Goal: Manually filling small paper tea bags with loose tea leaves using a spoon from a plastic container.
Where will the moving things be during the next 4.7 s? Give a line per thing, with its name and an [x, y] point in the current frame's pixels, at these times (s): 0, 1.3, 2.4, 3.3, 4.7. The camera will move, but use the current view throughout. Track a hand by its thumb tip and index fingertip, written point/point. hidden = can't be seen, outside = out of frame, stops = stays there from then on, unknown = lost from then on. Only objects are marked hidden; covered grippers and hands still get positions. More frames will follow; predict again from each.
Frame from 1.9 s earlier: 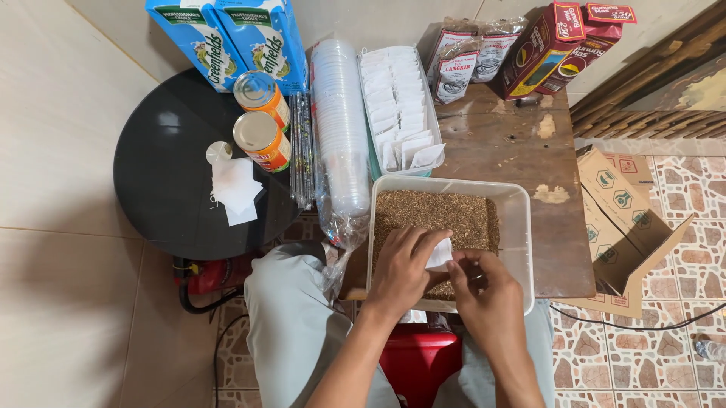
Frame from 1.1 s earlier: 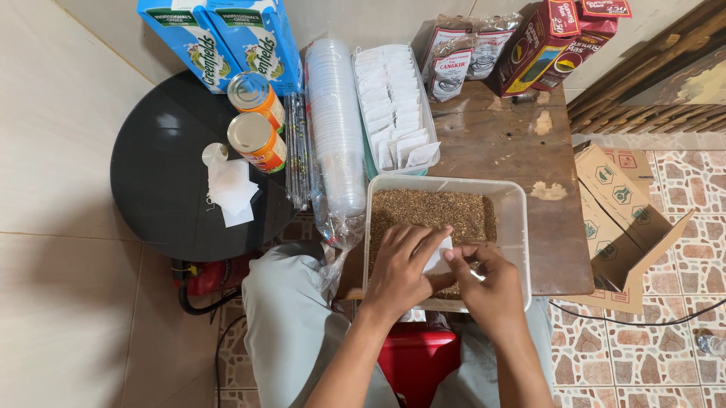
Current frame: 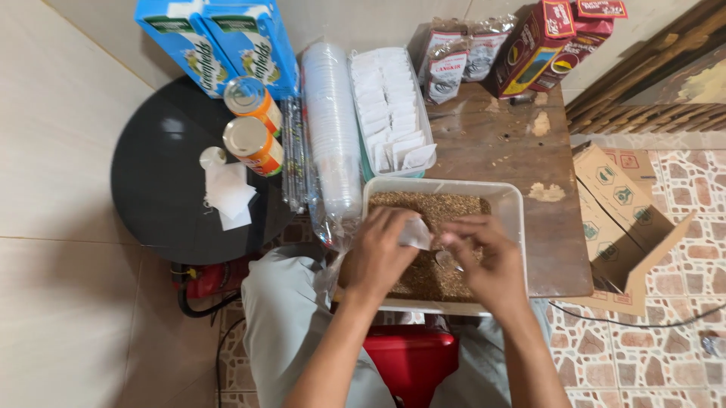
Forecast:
white paper tea bag: [415, 235] [404, 232] [415, 242] [426, 264] [427, 263]
metal spoon: [451, 263] hidden [455, 277] hidden [459, 282]
left hand: [415, 240]/[417, 218] [420, 235]/[405, 209] [430, 243]/[433, 224] [429, 262]/[430, 257] [435, 264]/[438, 254]
right hand: [447, 240]/[448, 231] [479, 263]/[482, 265] [483, 286]/[481, 277] [439, 276]/[433, 261] [432, 286]/[428, 277]

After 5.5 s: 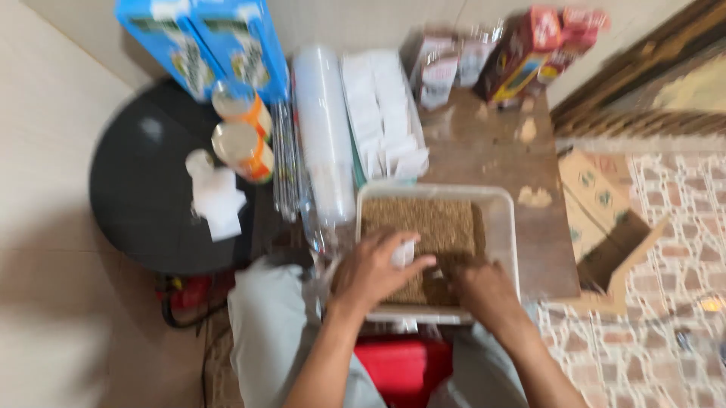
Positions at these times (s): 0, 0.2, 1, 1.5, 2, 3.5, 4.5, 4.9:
white paper tea bag: [403, 254] [405, 256] [398, 250] [394, 251] [396, 251] [416, 262] [395, 249] [387, 243]
metal spoon: [445, 279] [443, 277] [434, 263] [436, 256] [476, 252] [461, 264] [483, 259] [432, 263]
left hand: [431, 266]/[419, 239] [432, 266]/[417, 240] [419, 256]/[413, 235] [416, 255]/[410, 236] [426, 281]/[406, 233] [445, 280]/[430, 231] [432, 262]/[402, 215] [421, 256]/[391, 210]
right hand: [459, 288]/[453, 275] [457, 287]/[459, 285] [445, 264]/[437, 262] [452, 247]/[438, 256] [510, 247]/[492, 255] [491, 246]/[472, 259] [522, 257]/[510, 258] [445, 262]/[438, 276]

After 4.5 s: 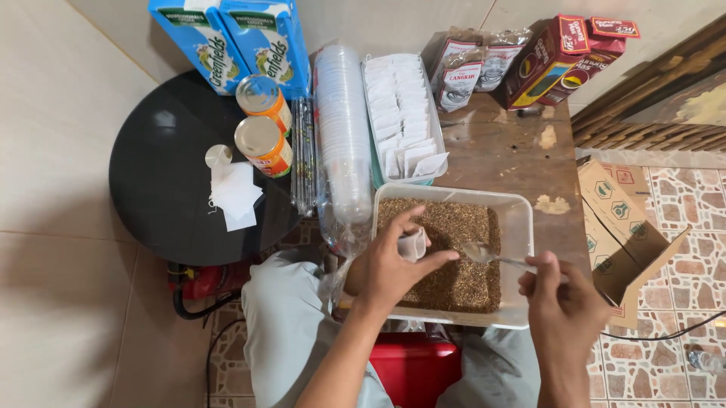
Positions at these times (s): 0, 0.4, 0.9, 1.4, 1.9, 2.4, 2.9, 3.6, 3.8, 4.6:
white paper tea bag: [413, 245] [405, 239] [415, 244] [422, 253] [420, 251] [423, 252] [426, 254] [423, 252] [411, 239] [415, 243]
metal spoon: [501, 260] [446, 261] [478, 263] [491, 267] [493, 265] [495, 266] [484, 262] [448, 262] [479, 254] [492, 268]
left hand: [450, 260]/[421, 212] [439, 253]/[410, 206] [442, 253]/[425, 209] [444, 263]/[433, 217] [449, 268]/[433, 218] [447, 269]/[436, 218] [449, 271]/[440, 218] [452, 263]/[435, 214] [440, 250]/[420, 204] [439, 256]/[426, 203]
right hand: [543, 259]/[529, 260] [460, 261]/[452, 274] [514, 256]/[497, 264] [534, 257]/[513, 266] [541, 258]/[517, 267] [540, 259]/[517, 268] [540, 251]/[516, 264] [478, 293]/[480, 281] [516, 264]/[502, 260] [543, 254]/[520, 267]

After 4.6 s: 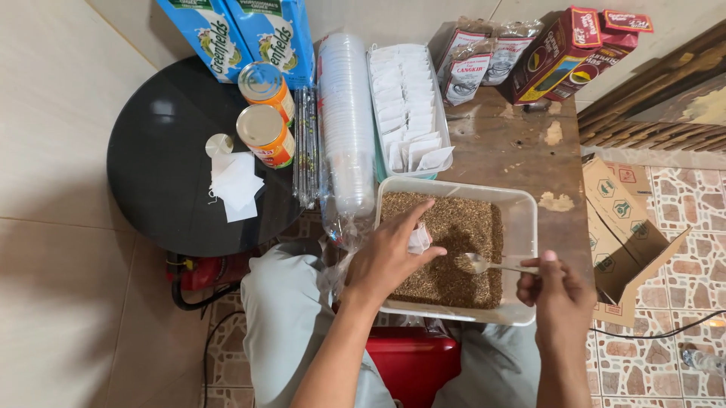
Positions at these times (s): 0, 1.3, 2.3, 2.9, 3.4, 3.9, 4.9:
white paper tea bag: [419, 239] [438, 256] [431, 245] [448, 268] [464, 252] [462, 253] [465, 266]
metal spoon: [496, 266] [485, 262] [506, 288] [496, 298] stops
left hand: [443, 253]/[431, 200] [463, 274]/[454, 208] [466, 264]/[434, 193] [439, 284]/[453, 217] [452, 259]/[454, 242] [454, 255]/[452, 243] [458, 264]/[459, 255]
right hand: [548, 253]/[524, 265] [532, 256]/[510, 263] [532, 294]/[541, 289] [462, 271]/[461, 265] [476, 265]/[473, 260] [485, 256]/[481, 251] [471, 268]/[468, 262]

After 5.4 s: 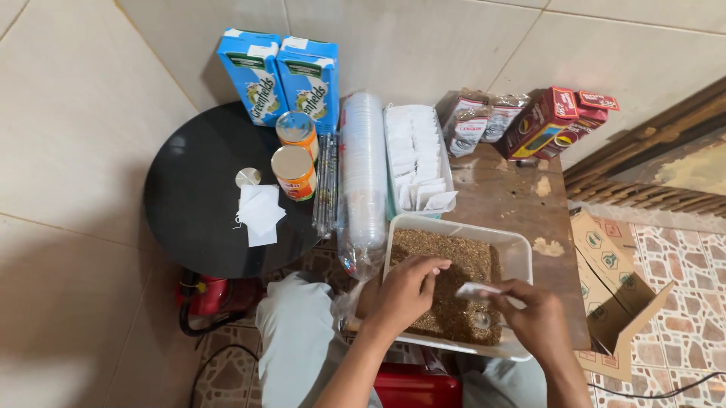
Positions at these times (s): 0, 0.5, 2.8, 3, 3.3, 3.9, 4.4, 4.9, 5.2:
white paper tea bag: [475, 292] [477, 251] hidden hidden hidden hidden [252, 212] [261, 204] [261, 202]
white paper tea bag: hidden hidden [256, 195] [255, 197] [207, 175] [227, 166] [227, 175] [134, 182] [221, 208]
left hand: [431, 279]/[448, 262] [420, 284]/[446, 270] [260, 207]/[262, 208] [246, 198]/[247, 197] [180, 185]/[194, 184] [200, 165]/[212, 163] [191, 173]/[212, 173] [96, 192]/[123, 186] [185, 216]/[208, 205]
right hand: [495, 295]/[492, 289] [491, 254]/[493, 255] unknown

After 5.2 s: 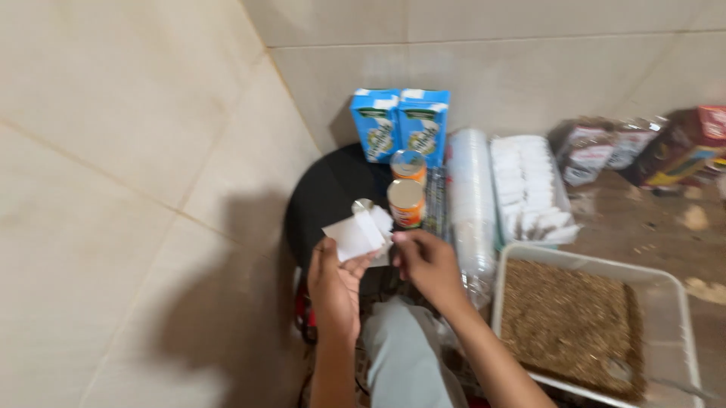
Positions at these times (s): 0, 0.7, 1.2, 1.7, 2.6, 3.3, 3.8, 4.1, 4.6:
white paper tea bag: [354, 236] [612, 359] [593, 354] [590, 340] [581, 354] [576, 353] [575, 351] [564, 342] [551, 328]
left hand: [329, 241]/[343, 232] [624, 365]/[631, 339] [589, 348]/[595, 347] [579, 349]/[577, 339] [605, 373]/[601, 324] [592, 363]/[587, 334] [589, 359]/[587, 336] [578, 357]/[574, 328] [562, 344]/[550, 319]
right hand: [398, 236]/[392, 247] [615, 374]/[614, 369] [597, 363]/[605, 365] [613, 361]/[620, 349] [594, 360]/[586, 345] [593, 359]/[588, 341] [590, 357]/[593, 339] [682, 344]/[700, 348] [682, 377]/[691, 375]

